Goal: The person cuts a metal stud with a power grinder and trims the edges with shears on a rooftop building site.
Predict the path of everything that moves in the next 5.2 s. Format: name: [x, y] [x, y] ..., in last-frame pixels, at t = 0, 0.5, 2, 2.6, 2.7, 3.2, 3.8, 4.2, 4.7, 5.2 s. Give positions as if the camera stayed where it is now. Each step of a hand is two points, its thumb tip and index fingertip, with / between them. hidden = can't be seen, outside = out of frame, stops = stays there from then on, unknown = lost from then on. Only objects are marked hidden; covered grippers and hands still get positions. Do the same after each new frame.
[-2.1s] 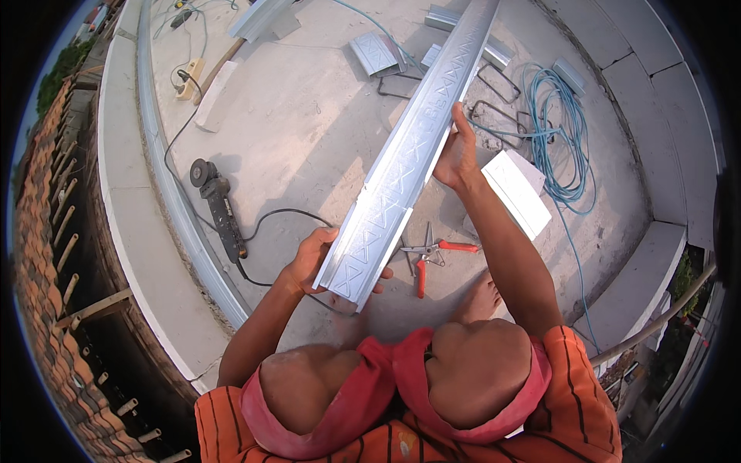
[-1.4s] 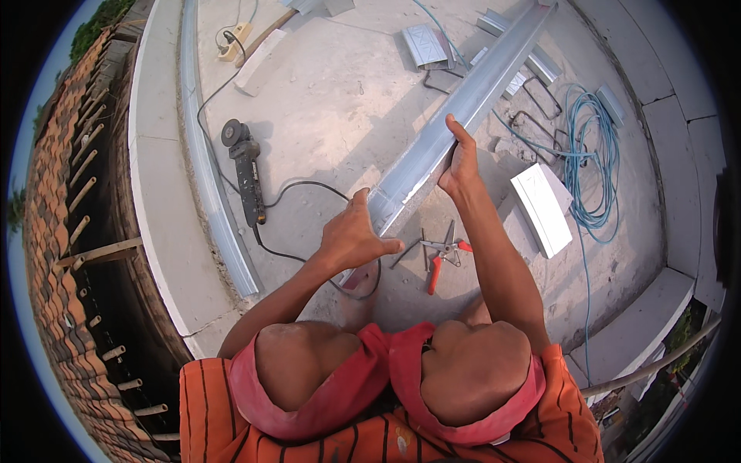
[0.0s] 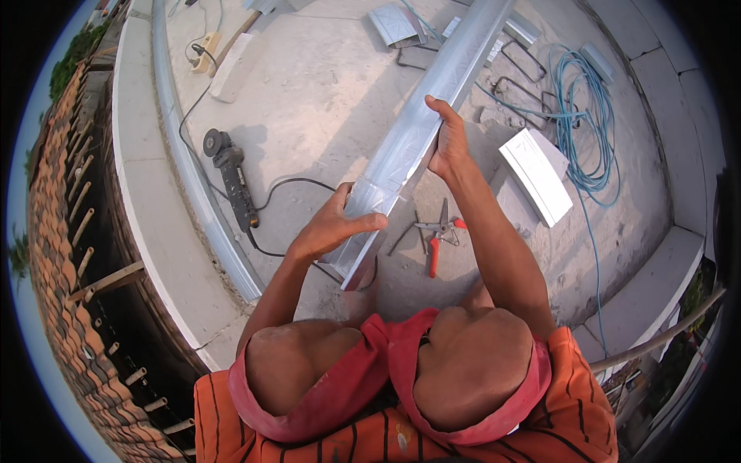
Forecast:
long silver metal stud with a notched end: [423, 118] [423, 121] [428, 117] [429, 118] [426, 118] [433, 130] [424, 103] [417, 97] stops
left hand: [382, 217]/[362, 190] [389, 224]/[358, 191] [388, 221]/[359, 182] [376, 202]/[358, 189] [369, 196]/[355, 194] [370, 193]/[363, 214] [353, 173]/[343, 187] [337, 169]/[329, 177] [335, 162]/[329, 179] [335, 157]/[330, 178]
right hand: [428, 97]/[414, 105] [418, 114]/[409, 110] [448, 94]/[415, 98] [442, 101]/[411, 100] [437, 102]/[409, 101] [447, 116]/[416, 104] [403, 185]/[357, 144] [386, 166]/[355, 141] stops

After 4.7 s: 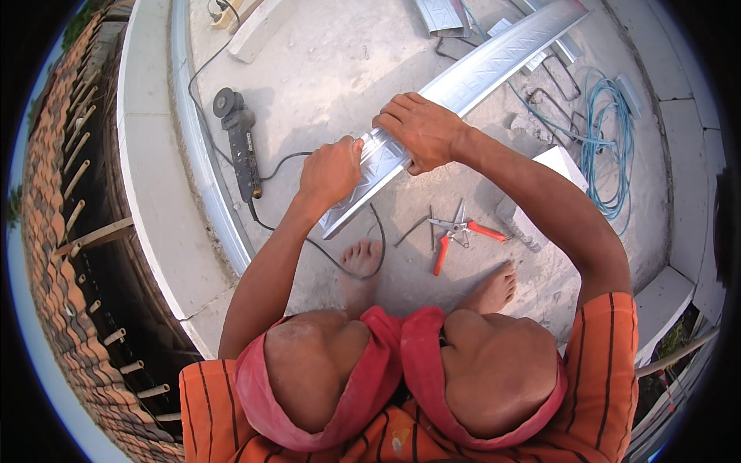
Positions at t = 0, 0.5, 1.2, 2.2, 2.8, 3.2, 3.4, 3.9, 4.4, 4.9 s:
long silver metal stud with a notched end: [457, 93] [462, 92] [472, 104] [477, 112] [477, 111] [481, 115] [484, 109] [492, 118] [493, 118] [454, 102]
left hand: [358, 142]/[348, 159] [359, 137]/[348, 158] [369, 139]/[355, 163] [262, 173]/[298, 166] [322, 190]/[331, 188] [364, 201]/[330, 142] [369, 190]/[357, 143] [374, 200]/[370, 177] [377, 197]/[373, 171] [329, 186]/[315, 136]
right hand: [409, 156]/[383, 124] [407, 155]/[387, 121] [412, 158]/[406, 132] [407, 164]/[387, 124] [411, 169]/[408, 159] [414, 174]/[411, 167] [411, 171]/[408, 161] [417, 177]/[408, 163] [422, 175]/[413, 157] [604, 96]/[586, 102]

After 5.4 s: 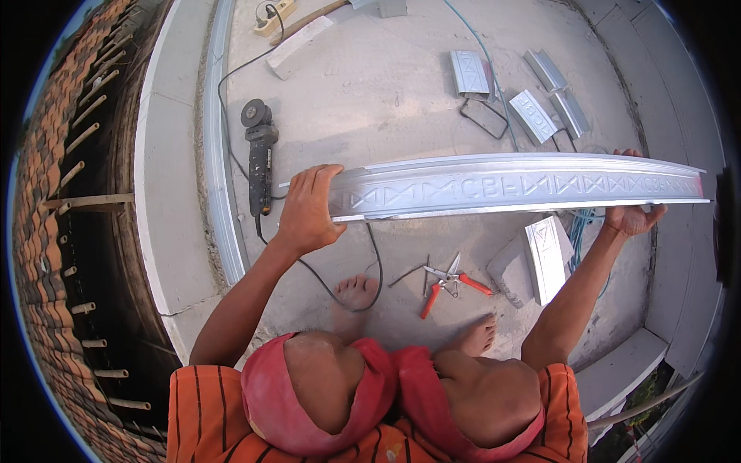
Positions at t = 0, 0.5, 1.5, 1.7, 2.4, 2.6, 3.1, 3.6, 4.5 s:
long silver metal stud with a notched end: [498, 186] [531, 205] [539, 210] [549, 224] [549, 216] [543, 213] [559, 210] [558, 202] [569, 206]
left hand: [339, 217]/[339, 168] [368, 196]/[377, 158] [502, 191]/[535, 167] [486, 203]/[514, 174] [418, 143]/[412, 143] [416, 143]/[406, 144] [422, 143]/[412, 147] [410, 144]/[400, 146] [395, 76]/[376, 4]
right hand: [662, 209]/[651, 162] [666, 253]/[659, 218] [662, 321]/[673, 282] [665, 325]/[679, 279] [672, 332]/[689, 269] [674, 334]/[694, 272] [684, 340]/[710, 274] unknown

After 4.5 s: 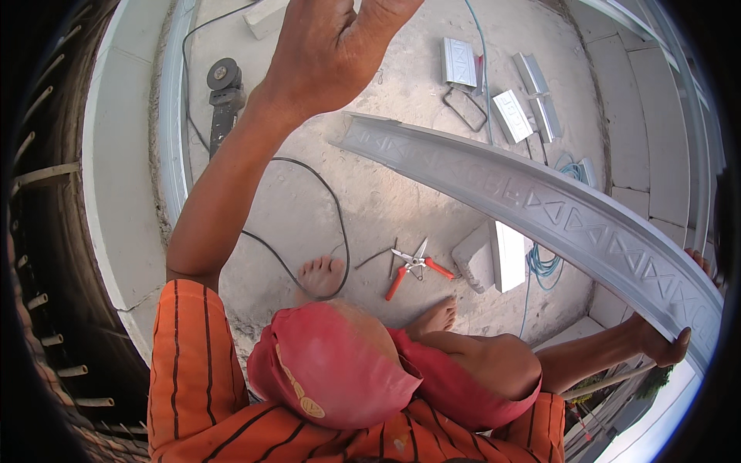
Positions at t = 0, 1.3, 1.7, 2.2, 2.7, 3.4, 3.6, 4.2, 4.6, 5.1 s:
long silver metal stud with a notched end: [540, 208] [502, 81] [428, 62] [293, 57] outside outside outside outside hidden hidden
left hand: [422, 70]/outside outside unknown
right hand: [681, 317]/[703, 262] outside unknown

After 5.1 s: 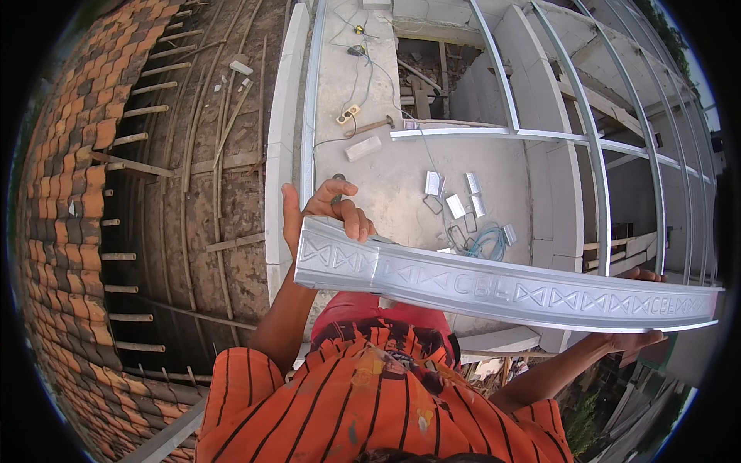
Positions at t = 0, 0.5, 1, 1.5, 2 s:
long silver metal stud with a notched end: [521, 295] [461, 317] [425, 176] [452, 69] [432, 6]
left hand: [282, 185]/[353, 186] [169, 241]/[242, 255] [176, 126]/[242, 101] [289, 18]/[326, 25] [260, 15]/[297, 6]
right hand: [653, 343]/[665, 281] [675, 366]/[703, 304] [677, 236]/[680, 178] [595, 68]/[589, 71] [588, 24]/[570, 8]

